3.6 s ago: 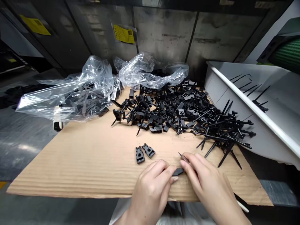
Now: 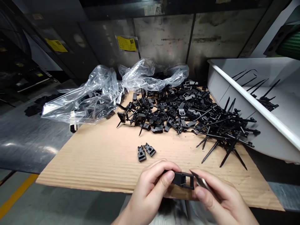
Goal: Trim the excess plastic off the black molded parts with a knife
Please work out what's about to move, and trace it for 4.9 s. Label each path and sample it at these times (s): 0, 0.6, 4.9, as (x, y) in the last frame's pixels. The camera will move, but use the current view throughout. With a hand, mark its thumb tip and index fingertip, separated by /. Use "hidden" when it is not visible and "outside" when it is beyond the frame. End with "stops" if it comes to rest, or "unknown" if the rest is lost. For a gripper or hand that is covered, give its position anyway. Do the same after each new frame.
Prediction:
black molded plastic buckle: (182, 180) (179, 177) (178, 187)
small metal trimming knife: (202, 182) (205, 189) hidden
left hand: (173, 171)/(180, 175) (172, 167)/(180, 176) (177, 184)/(182, 199)
right hand: (196, 184)/(188, 177) (210, 192)/(192, 181) unknown

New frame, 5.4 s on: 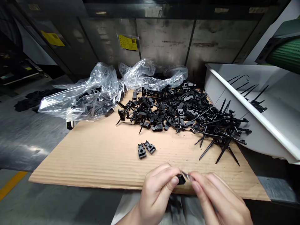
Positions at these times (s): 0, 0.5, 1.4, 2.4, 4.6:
black molded plastic buckle: (180, 179) (183, 182) (176, 170) (177, 170) hidden
black molded plastic buckle: (142, 151) (142, 151) (142, 151) (142, 151) (141, 164)
small metal trimming knife: (188, 178) (200, 179) hidden (190, 175) hidden
left hand: (179, 179)/(185, 188) (184, 182)/(187, 192) (176, 172)/(186, 169) (177, 171)/(186, 168) (141, 169)/(148, 158)
right hand: (196, 187)/(188, 177) (189, 183)/(181, 171) unknown

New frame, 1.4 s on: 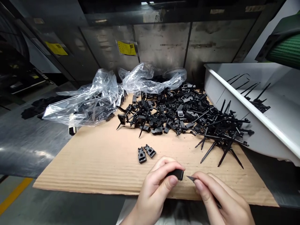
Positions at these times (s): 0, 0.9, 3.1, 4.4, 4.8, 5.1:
black molded plastic buckle: (142, 155) (142, 155) (142, 168) (178, 180) (176, 179) (174, 183)
left hand: (176, 176)/(186, 173) (177, 176)/(187, 173) (142, 173)/(149, 162) (179, 184)/(182, 175) (181, 184)/(183, 177) (177, 190)/(180, 179)

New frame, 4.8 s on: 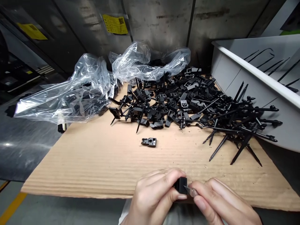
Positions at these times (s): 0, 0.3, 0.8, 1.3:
left hand: (188, 194)/(190, 183) (183, 199)/(186, 185) (184, 195)/(188, 183) (186, 191)/(190, 181)

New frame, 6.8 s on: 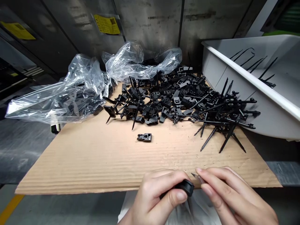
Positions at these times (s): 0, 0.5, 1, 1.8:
black molded plastic buckle: (185, 187) (188, 183) (186, 185) (192, 188)
small metal trimming knife: (199, 179) (198, 183) (196, 186) (224, 196)
left hand: (191, 195)/(198, 196) (191, 192)/(199, 177) (192, 195)/(197, 192) (198, 195)/(206, 185)

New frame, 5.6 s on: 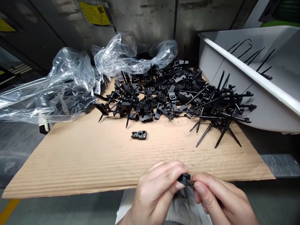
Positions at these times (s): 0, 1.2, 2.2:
small metal trimming knife: hidden (193, 182) (217, 184)
left hand: (184, 185)/(194, 175) (183, 179)/(194, 174) (178, 175)/(192, 174)

